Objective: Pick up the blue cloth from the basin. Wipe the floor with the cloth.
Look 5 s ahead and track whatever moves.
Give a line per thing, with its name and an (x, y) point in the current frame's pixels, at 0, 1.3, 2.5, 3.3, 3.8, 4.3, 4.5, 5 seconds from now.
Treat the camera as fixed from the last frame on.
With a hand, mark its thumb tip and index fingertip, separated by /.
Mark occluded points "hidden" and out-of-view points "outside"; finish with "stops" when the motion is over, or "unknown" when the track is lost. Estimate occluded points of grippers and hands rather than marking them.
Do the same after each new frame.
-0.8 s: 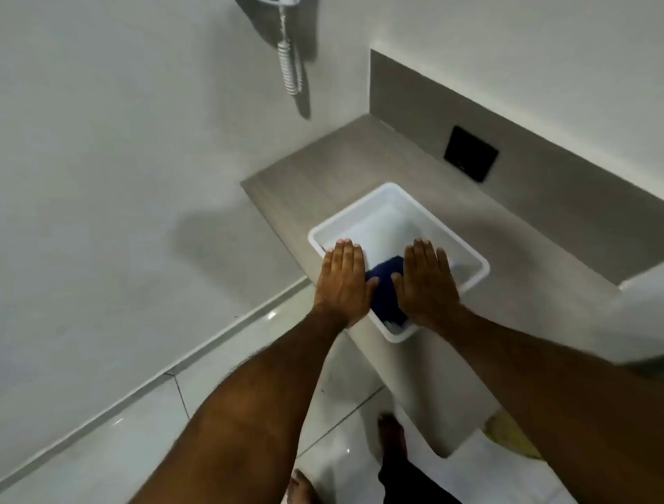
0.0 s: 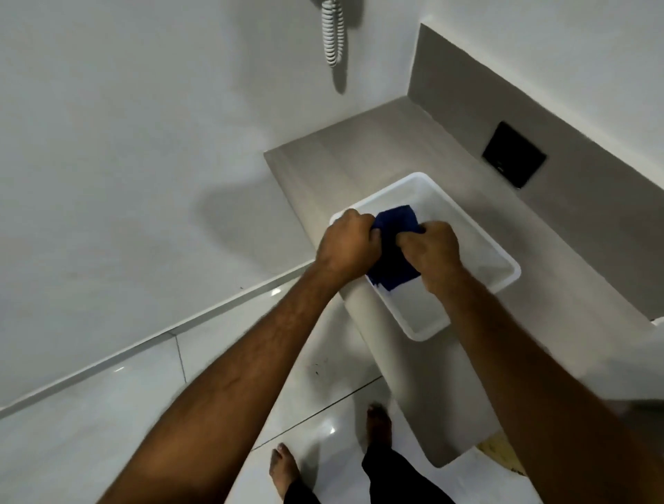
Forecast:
blue cloth: (394, 247) (308, 360) (312, 391) (303, 377) (299, 370) (320, 399) (301, 384) (314, 405)
left hand: (371, 229)/(366, 243) (277, 392)/(263, 381) (277, 390)/(264, 382) (281, 389)/(265, 380) (281, 387)/(265, 380) (281, 388)/(266, 382) (280, 386)/(266, 381) (272, 396)/(261, 386)
right hand: (400, 243)/(403, 241) (303, 356)/(314, 345) (313, 399)/(302, 392) (293, 387)/(294, 370) (289, 380)/(292, 363) (310, 404)/(324, 391) (297, 397)/(292, 379) (318, 417)/(302, 408)

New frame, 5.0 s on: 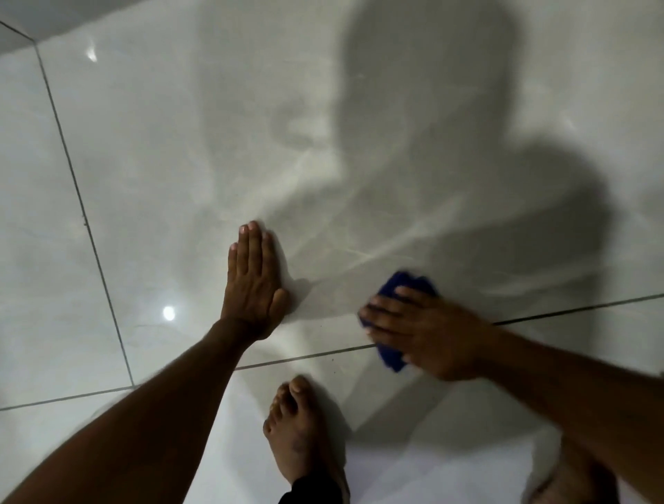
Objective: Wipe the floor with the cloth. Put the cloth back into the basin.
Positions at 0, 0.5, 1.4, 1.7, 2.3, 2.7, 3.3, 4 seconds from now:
blue cloth: (400, 319) (355, 256) (493, 213) (391, 309) outside hidden hidden hidden
left hand: (294, 279)/(266, 238) (293, 280)/(263, 238) (290, 284)/(262, 242) (317, 280)/(275, 237) unknown
right hand: (406, 349)/(369, 319) (348, 284)/(324, 247) (485, 215)/(514, 175) (384, 341)/(368, 291) outside unknown

